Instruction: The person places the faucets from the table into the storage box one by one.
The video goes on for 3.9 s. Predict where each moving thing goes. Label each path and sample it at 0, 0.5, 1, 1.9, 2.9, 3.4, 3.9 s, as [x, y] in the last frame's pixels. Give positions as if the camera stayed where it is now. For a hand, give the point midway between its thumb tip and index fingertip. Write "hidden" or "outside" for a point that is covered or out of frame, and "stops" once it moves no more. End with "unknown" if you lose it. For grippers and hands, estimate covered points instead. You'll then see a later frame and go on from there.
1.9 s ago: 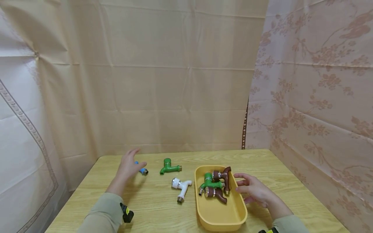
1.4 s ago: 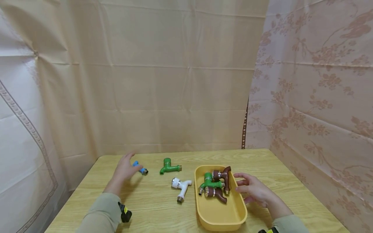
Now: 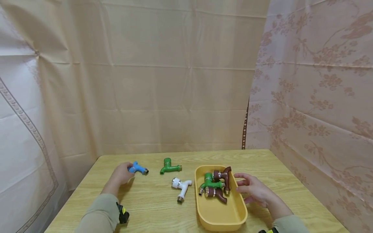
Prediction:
blue plastic faucet: [137, 168] [137, 169] [139, 170] [138, 170] [142, 167] [147, 164] [153, 162]
left hand: [133, 169] [133, 171] [134, 172] [135, 173] [138, 168] [144, 166] [150, 164]

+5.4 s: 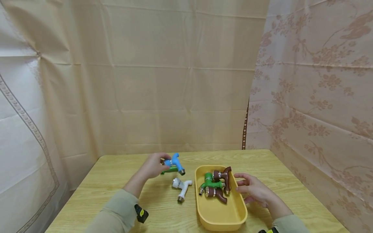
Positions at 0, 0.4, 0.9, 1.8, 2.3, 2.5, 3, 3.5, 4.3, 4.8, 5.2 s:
blue plastic faucet: [175, 162] [182, 163] [190, 165] [203, 168] [210, 171] [212, 172] [217, 176] [218, 186] [222, 202] stops
left hand: [171, 163] [178, 165] [186, 167] [199, 170] [206, 174] [208, 175] [212, 178] [215, 179] [214, 176] [212, 169] [208, 164]

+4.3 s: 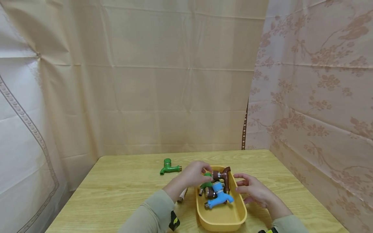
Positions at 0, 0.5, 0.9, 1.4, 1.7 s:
left hand: [213, 176] [211, 170] [207, 165] [197, 159] [191, 158]

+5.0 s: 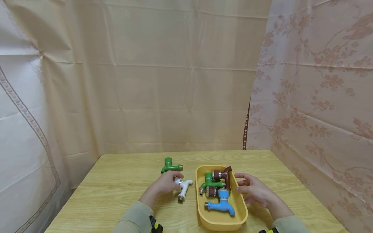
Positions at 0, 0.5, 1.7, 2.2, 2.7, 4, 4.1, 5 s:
white plastic faucet: [184, 186] [184, 186] [185, 182] [185, 178] [185, 173] [191, 173] [193, 174] [206, 176]
left hand: [183, 183] [181, 184] [182, 180] [181, 177] [182, 172] [188, 173] [190, 174] [203, 177]

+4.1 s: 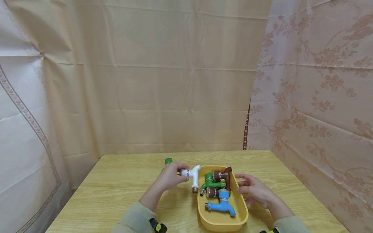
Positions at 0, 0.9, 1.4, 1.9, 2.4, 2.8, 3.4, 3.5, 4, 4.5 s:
white plastic faucet: [194, 174] [207, 176] [214, 179] [221, 183] [225, 188] [226, 203] stops
left hand: [190, 174] [203, 177] [210, 180] [217, 185] [221, 190] [222, 186] [221, 184] [221, 183] [216, 175] [208, 164]

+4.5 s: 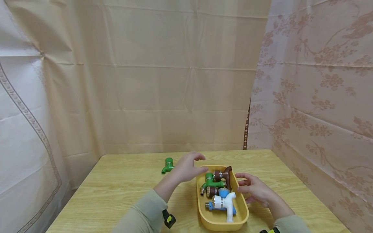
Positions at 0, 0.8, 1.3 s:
left hand: [208, 164] [194, 153] [189, 152]

